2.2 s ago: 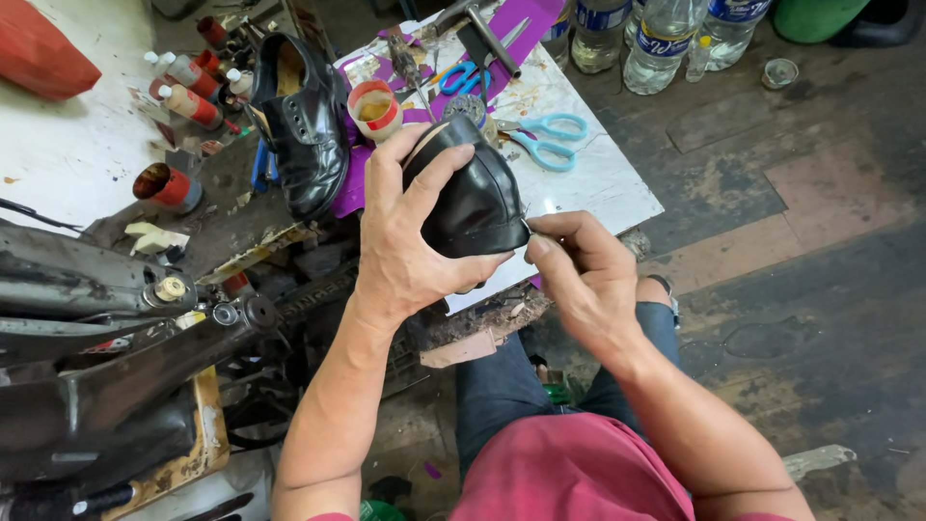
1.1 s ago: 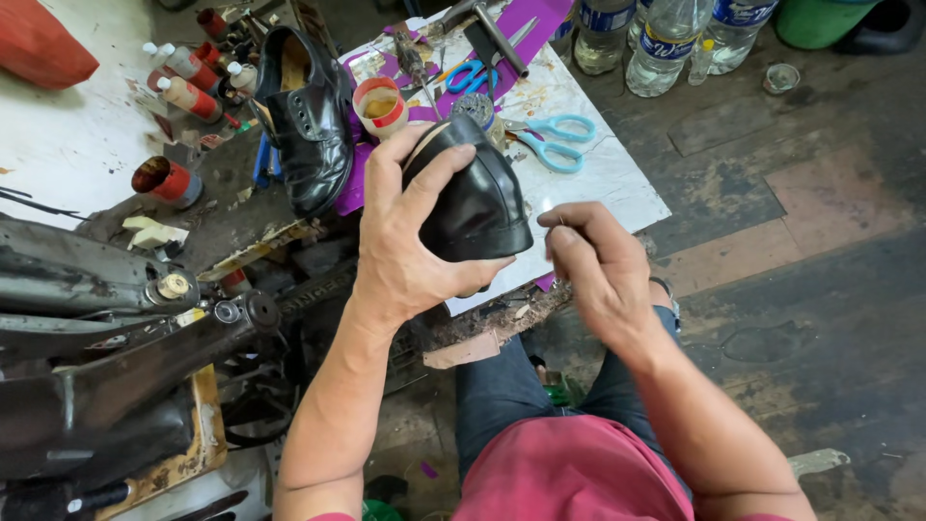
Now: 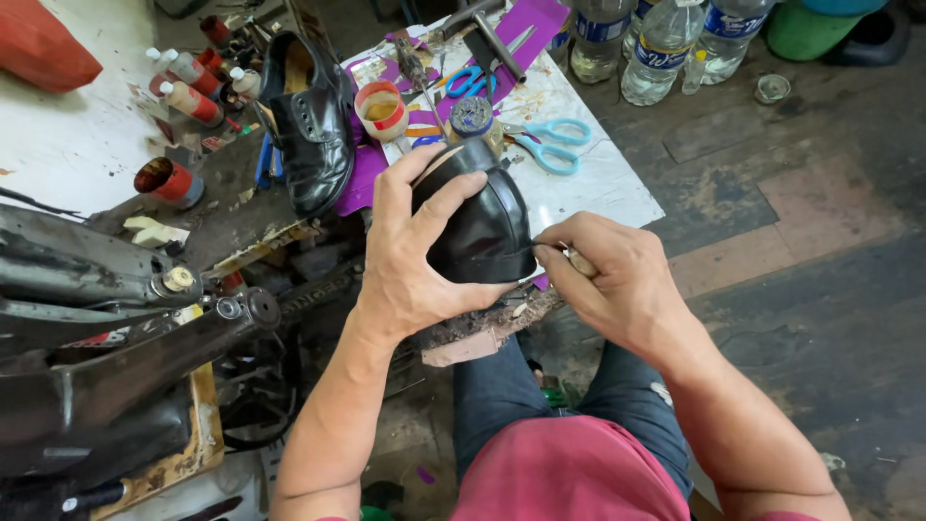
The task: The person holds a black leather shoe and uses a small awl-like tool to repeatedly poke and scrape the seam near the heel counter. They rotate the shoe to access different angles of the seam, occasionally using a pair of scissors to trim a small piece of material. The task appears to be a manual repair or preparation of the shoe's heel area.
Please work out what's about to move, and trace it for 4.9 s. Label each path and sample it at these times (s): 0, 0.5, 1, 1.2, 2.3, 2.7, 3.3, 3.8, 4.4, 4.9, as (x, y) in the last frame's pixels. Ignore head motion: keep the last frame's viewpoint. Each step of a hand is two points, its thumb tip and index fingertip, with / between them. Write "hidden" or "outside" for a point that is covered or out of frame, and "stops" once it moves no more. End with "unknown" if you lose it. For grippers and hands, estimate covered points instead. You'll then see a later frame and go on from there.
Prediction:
black leather shoe: (477, 217) (472, 214) (449, 249) (440, 253) (515, 227) (522, 230) (511, 239) (455, 293) (456, 286) (457, 276)
small wooden-handled awl: (570, 256) (653, 237) (637, 258) (628, 267) (602, 252) (595, 251) (622, 263) (574, 293) (569, 282) (562, 289)
left hand: (513, 268)/(477, 178) (495, 263)/(472, 173) (571, 266)/(564, 230) (586, 253)/(567, 232) (514, 276)/(507, 194) (517, 281)/(511, 199) (489, 293)/(497, 213) (449, 336)/(444, 280) (447, 330)/(443, 267) (452, 321)/(443, 258)
right hand: (543, 254)/(543, 250) (625, 231)/(621, 204) (614, 249)/(598, 225) (598, 262)/(588, 233) (590, 256)/(592, 247) (570, 251)/(587, 239) (619, 260)/(605, 252) (564, 299)/(557, 269) (564, 287)/(557, 262) (557, 293)/(551, 279)

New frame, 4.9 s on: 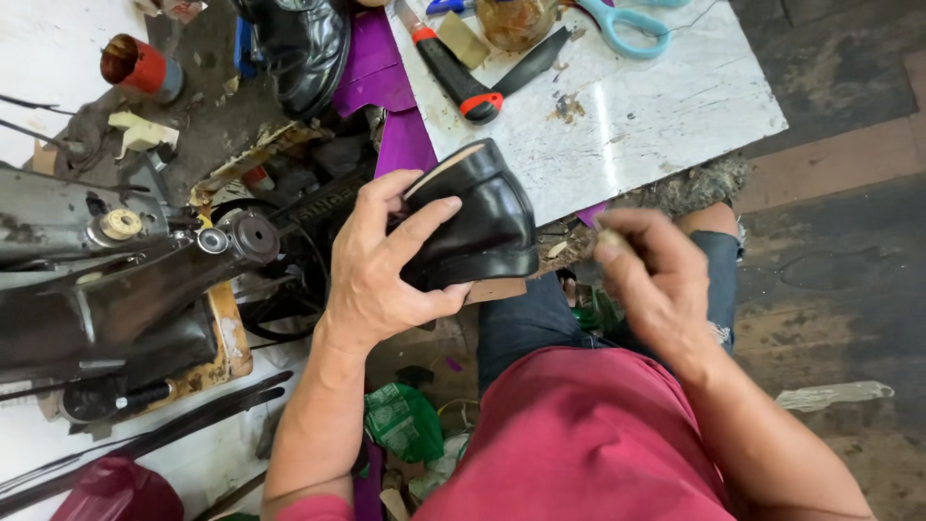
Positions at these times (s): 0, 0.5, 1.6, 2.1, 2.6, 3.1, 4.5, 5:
black leather shoe: (472, 221) (442, 217) (433, 219) (451, 214) (457, 210) (459, 209) (463, 208) (463, 215)
small wooden-handled awl: (611, 239) (553, 275) (537, 279) (539, 263) (535, 246) hidden hidden (577, 265)
left hand: (465, 274)/(452, 200) (444, 265)/(399, 198) (438, 272)/(398, 196) (452, 265)/(421, 194) (459, 265)/(431, 193) stops
right hand: (604, 245)/(599, 223) (539, 277)/(531, 251) (522, 279)/(516, 255) (522, 266)/(519, 244) (526, 246)/(525, 240) (610, 188)/(613, 184) (816, 123)/(822, 107) (560, 267)/(563, 240)

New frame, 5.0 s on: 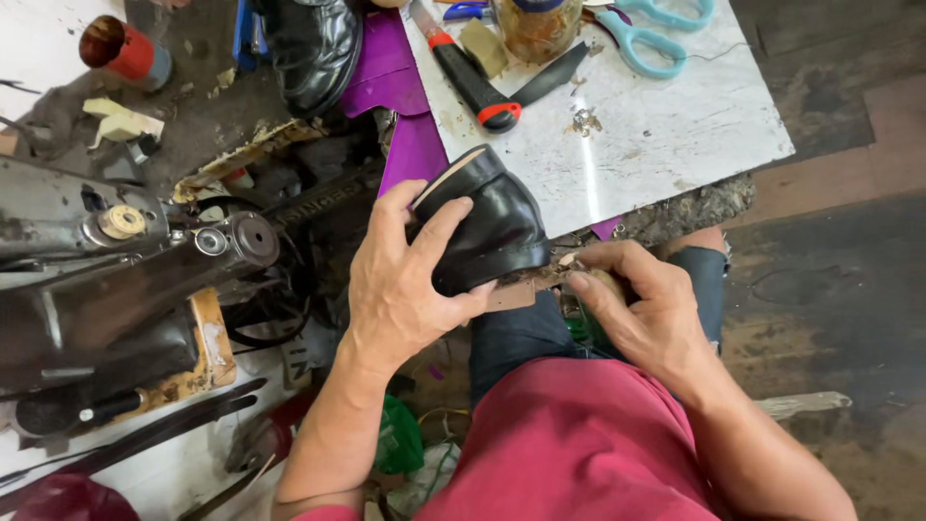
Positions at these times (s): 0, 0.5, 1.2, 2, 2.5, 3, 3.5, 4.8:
black leather shoe: (485, 226) (523, 215) (533, 238) (526, 238) (522, 241) (521, 242) (517, 241) (512, 241)
small wooden-handled awl: (593, 279) (639, 261) (632, 286) (642, 255) (628, 285) (676, 285) (621, 290) (611, 274)
left hand: (483, 275)/(462, 202) (561, 267)/(534, 188) (582, 288)/(561, 202) (577, 288)/(560, 202) (577, 290)/(561, 205) (579, 289)/(559, 206) (576, 293)/(558, 208) (572, 292)/(554, 207)
right hand: (577, 281)/(579, 254) (632, 268)/(626, 253) (617, 283)/(617, 271) (637, 264)/(639, 259) (606, 280)/(613, 273) (656, 289)/(663, 283) (598, 289)/(606, 283) (602, 272)/(605, 274)

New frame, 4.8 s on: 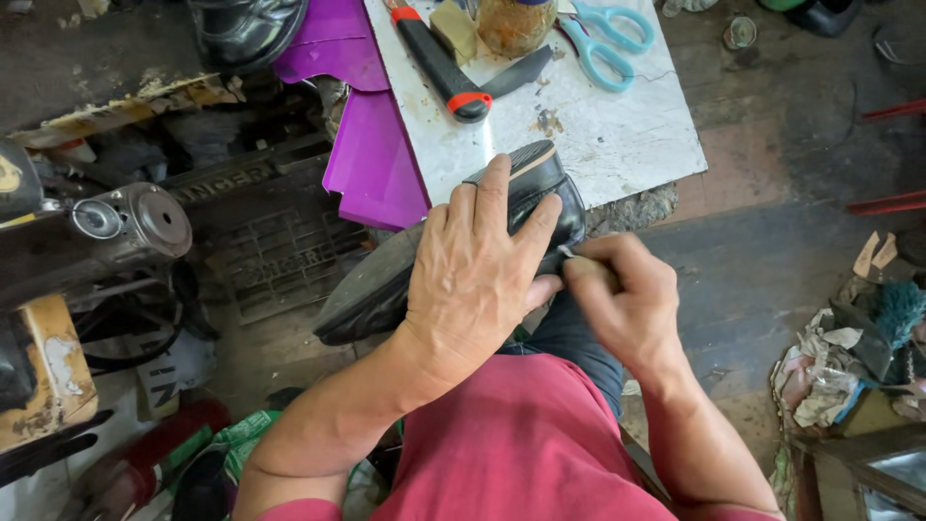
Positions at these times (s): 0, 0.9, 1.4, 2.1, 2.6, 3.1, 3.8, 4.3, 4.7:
small wooden-handled awl: (586, 266) (748, 267) (589, 281) (606, 286) (585, 277) (568, 267) (591, 277) (609, 280) hidden
right hand: (577, 265)/(580, 266) (725, 262)/(715, 296) (572, 271)/(576, 268) (593, 275)/(595, 272) (569, 268)/(570, 271) (566, 263)/(572, 263) (568, 269)/(571, 268) (566, 275)/(580, 260) (606, 246)/(612, 259)

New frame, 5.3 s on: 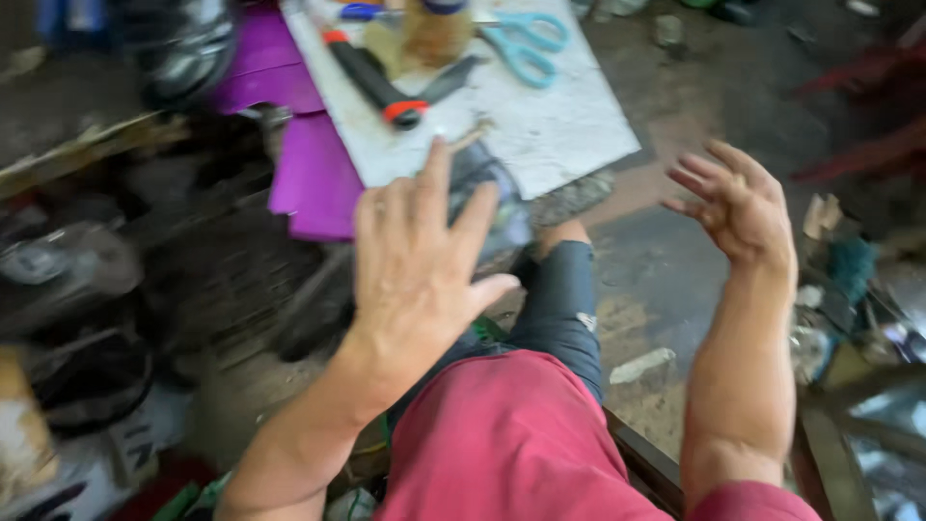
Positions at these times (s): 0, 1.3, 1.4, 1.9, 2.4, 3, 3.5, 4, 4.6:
black leather shoe: (463, 224) (468, 221) (461, 221) (445, 233) stops
small wooden-handled awl: hidden (674, 179) (614, 211) (522, 269) (526, 258) (514, 265) (523, 276) (522, 252) (509, 266)
left hand: (509, 285)/(486, 185) (470, 300)/(436, 206) (468, 303)/(436, 211) (457, 309)/(430, 216) stops
right hand: (705, 182)/(712, 144) (662, 185)/(671, 132) (601, 222)/(611, 167) (509, 283)/(511, 252) (510, 262)/(518, 239) (497, 266)/(500, 250) (506, 279)/(508, 264) (507, 253)/(516, 238) (493, 270)/(499, 260)

